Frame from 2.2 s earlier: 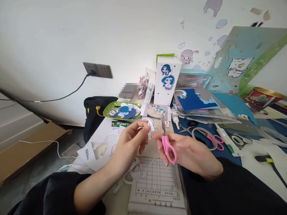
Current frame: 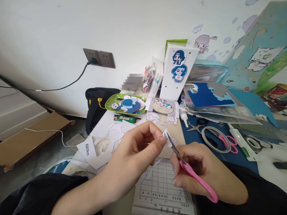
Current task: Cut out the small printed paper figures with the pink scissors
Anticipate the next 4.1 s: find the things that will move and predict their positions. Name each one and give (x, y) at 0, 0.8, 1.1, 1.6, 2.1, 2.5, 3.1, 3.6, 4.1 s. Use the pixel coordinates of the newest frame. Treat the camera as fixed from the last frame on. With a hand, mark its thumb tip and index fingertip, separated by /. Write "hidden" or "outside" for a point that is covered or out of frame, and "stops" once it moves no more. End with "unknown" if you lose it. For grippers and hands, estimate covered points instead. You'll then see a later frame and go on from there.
right hand: (174, 187)/(181, 179) (178, 174)/(169, 177) (179, 175)/(169, 177) (180, 176)/(169, 177) (181, 179)/(170, 178) (179, 177)/(169, 176) (173, 180)/(171, 177) (178, 175)/(169, 176) (177, 176)/(167, 175)

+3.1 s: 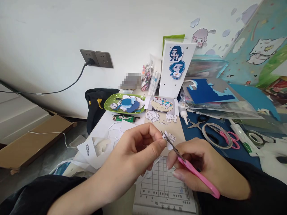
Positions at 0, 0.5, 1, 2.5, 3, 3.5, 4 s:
right hand: (173, 178)/(170, 176) (178, 173)/(169, 174) (176, 173)/(166, 174) (172, 174)/(167, 172) (174, 175)/(168, 172) (177, 174)/(167, 171) (177, 175)/(166, 172)

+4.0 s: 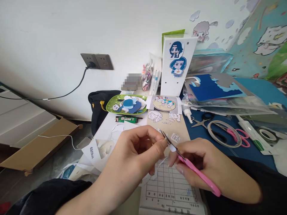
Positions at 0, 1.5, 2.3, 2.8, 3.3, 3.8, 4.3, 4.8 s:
pink scissors: (187, 162) (187, 164) (187, 166) (188, 168) stops
small white printed paper piece: (170, 146) (172, 147) (173, 149) stops
left hand: (171, 141)/(166, 151) (170, 143)/(169, 155) (172, 145)/(169, 159) (172, 146)/(171, 161) (172, 149)/(171, 163) stops
right hand: (183, 177)/(172, 174) (176, 175)/(172, 174) (176, 181)/(171, 174) (177, 184)/(171, 176) (179, 185)/(175, 178) (186, 184)/(175, 178) (183, 184)/(173, 179) (184, 182)/(176, 178)

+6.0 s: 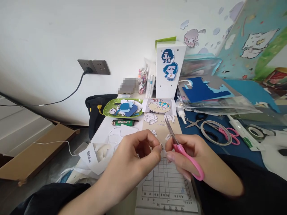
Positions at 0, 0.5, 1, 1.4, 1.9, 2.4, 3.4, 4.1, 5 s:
pink scissors: (180, 149) (179, 148) (185, 134) (182, 137) (167, 146) (177, 142) (191, 127) (180, 129) (192, 128)
small white printed paper piece: (163, 150) (165, 143) (170, 134) (168, 135) (165, 137) (161, 139) (174, 132) (165, 134) (161, 131)
left hand: (162, 148)/(158, 156) (167, 143)/(164, 148) (147, 124)/(144, 126) (146, 138)/(148, 138) (145, 149)/(149, 150) (145, 144)/(143, 147) (175, 135)/(173, 137) (165, 133)/(164, 138) (162, 130)/(159, 138)
right hand: (164, 153)/(170, 159) (164, 154)/(170, 157) (171, 136)/(172, 139) (172, 141)/(169, 138) (171, 150)/(160, 142) (167, 146)/(163, 141) (177, 131)/(180, 129) (179, 136)/(173, 127) (183, 131)/(172, 130)

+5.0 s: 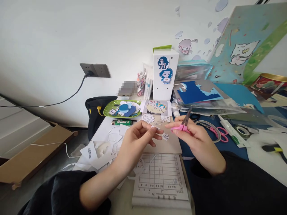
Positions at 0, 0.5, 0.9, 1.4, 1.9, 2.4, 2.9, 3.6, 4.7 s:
pink scissors: (183, 126) (177, 133) (176, 148) (179, 154) (181, 157) stops
left hand: (156, 127)/(154, 135) (153, 126)/(152, 133) (154, 127)/(152, 135) (157, 132)/(155, 141) (159, 133)/(156, 144) (159, 134)/(156, 143) (158, 134)/(154, 144) (158, 134)/(156, 143) (157, 134)/(159, 141)
right hand: (175, 129)/(166, 128) (180, 146)/(162, 126) (165, 166)/(172, 155) (168, 166)/(166, 161) (171, 170)/(165, 164) (170, 171)/(165, 165) (170, 171)/(165, 164) (173, 167)/(164, 164) (173, 165)/(162, 164)

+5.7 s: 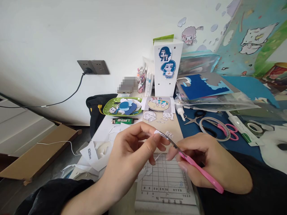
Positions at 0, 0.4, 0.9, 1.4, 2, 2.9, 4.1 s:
left hand: (161, 135)/(162, 141) (161, 135)/(161, 143) (161, 135)/(160, 144) (161, 135)/(159, 144) (161, 134)/(159, 144) (161, 133)/(159, 142) (164, 143)/(171, 138)
right hand: (181, 169)/(168, 168) (183, 169)/(168, 167) (182, 168)/(168, 167) (181, 167)/(167, 166) (183, 169)/(167, 167) (182, 169)/(167, 167) (184, 170)/(170, 175)

